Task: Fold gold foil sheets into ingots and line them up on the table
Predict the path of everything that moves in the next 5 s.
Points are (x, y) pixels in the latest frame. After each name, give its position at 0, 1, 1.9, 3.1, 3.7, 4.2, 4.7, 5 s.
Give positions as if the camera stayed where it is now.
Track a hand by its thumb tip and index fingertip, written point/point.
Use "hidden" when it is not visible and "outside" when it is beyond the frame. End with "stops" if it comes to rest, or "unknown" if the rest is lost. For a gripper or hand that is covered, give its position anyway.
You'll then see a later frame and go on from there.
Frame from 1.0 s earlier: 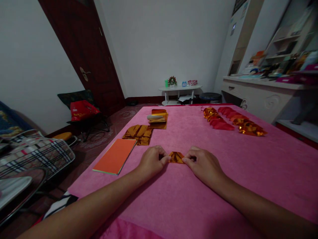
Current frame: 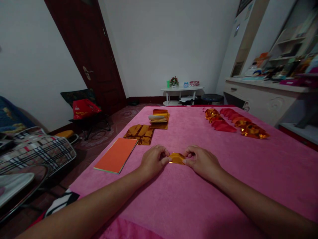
gold foil paper ingot: (177, 159) (184, 138) (183, 137) (183, 134) stops
left hand: (170, 159)/(168, 157) (182, 135)/(182, 139) (179, 134)/(178, 142) (179, 138)/(182, 133) (180, 138)/(179, 129) (181, 139)/(180, 131) unknown
right hand: (186, 161)/(185, 158) (187, 135)/(186, 139) (189, 133)/(190, 139) (187, 138)/(188, 135) (187, 137)/(187, 135) stops

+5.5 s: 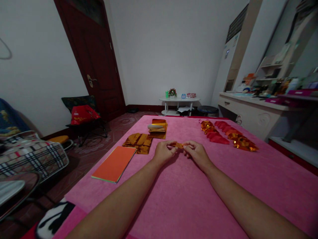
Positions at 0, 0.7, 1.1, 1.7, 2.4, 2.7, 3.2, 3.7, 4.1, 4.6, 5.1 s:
left hand: (178, 148)/(177, 143) (177, 149)/(178, 141) (175, 146)/(177, 141) (175, 149)/(181, 145) (174, 145)/(171, 149) (177, 146)/(171, 150) (175, 143)/(170, 149) (176, 143)/(173, 149) (175, 142)/(174, 149) stops
right hand: (184, 147)/(183, 146) (184, 147)/(183, 146) (182, 149)/(181, 146) (185, 148)/(183, 145) (187, 146)/(186, 149) (185, 145)/(188, 151) (184, 145)/(186, 151) stops

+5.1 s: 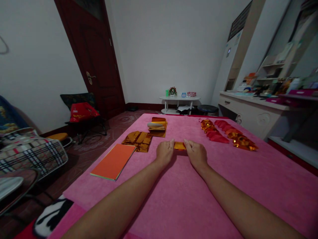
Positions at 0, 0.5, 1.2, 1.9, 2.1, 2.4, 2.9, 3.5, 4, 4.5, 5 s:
gold foil paper ingot: (179, 145) (180, 139) (179, 142) (179, 142) (198, 137) (231, 143) (246, 151) (253, 152) stops
left hand: (173, 139)/(174, 149) (172, 137)/(176, 145) (174, 139)/(173, 144) (173, 138)/(173, 145) (179, 147)/(175, 143) (177, 141)/(176, 149) (177, 140)/(177, 150) (179, 142)/(176, 152) (179, 148)/(175, 151) (163, 128)/(166, 134) (134, 112)/(139, 117)
right hand: (185, 141)/(185, 148) (189, 139)/(189, 147) (187, 141)/(188, 147) (187, 140)/(187, 147) (208, 137)/(207, 144) (244, 144)/(243, 146) (260, 151)/(261, 152) (237, 152)/(229, 146) unknown

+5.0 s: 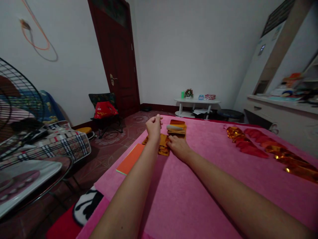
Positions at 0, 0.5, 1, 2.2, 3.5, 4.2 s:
gold foil sheet with white back: (163, 147) (166, 146) (207, 146) (200, 150) (209, 156) (205, 150)
left hand: (160, 113)/(163, 118) (168, 117)/(170, 121) (205, 144)/(202, 134) (198, 148)/(186, 145) (206, 149)/(201, 151) (197, 142)/(192, 150)
right hand: (170, 145)/(168, 144) (172, 146)/(172, 147) (215, 148)/(217, 148) (211, 155)/(213, 159) (213, 148)/(212, 150) (211, 150)/(210, 148)

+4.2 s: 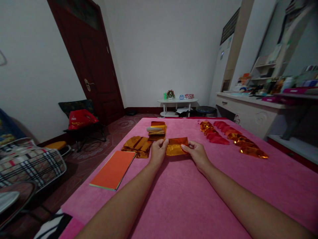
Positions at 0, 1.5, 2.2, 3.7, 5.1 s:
gold foil sheet with white back: (177, 147) (176, 137) (179, 137) (179, 146) (180, 139)
left hand: (170, 140)/(167, 149) (177, 143)/(174, 150) (160, 134)/(162, 137) unknown
right hand: (182, 145)/(182, 144) (182, 142)/(181, 148) (184, 142)/(183, 148) (186, 139)/(184, 141) (190, 139)/(190, 142)

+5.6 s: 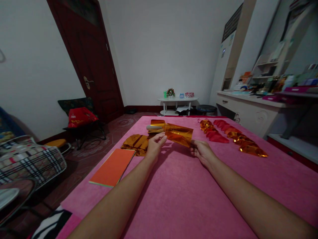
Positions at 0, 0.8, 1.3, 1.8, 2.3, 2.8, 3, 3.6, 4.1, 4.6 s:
gold foil sheet with white back: (178, 135) (178, 136) (170, 138) (178, 148) (181, 144) (181, 146) (180, 146) (180, 147) (181, 136) (176, 133)
left hand: (168, 137)/(168, 136) (165, 137)/(166, 132) (168, 139)/(164, 134) (167, 142)/(167, 130) (170, 158)/(181, 149) (179, 152)/(179, 158) (178, 149)/(174, 157) (177, 152)/(171, 140) (174, 142)/(163, 133) (174, 141)/(171, 136)
right hand: (189, 141)/(190, 142) (193, 135)/(194, 136) (177, 145)/(178, 144) (184, 144)/(185, 142) (189, 146)/(189, 144) (195, 153)/(189, 149) (189, 147)/(193, 152) (187, 151)/(190, 146) (185, 142)/(186, 142) (183, 140)/(182, 140)

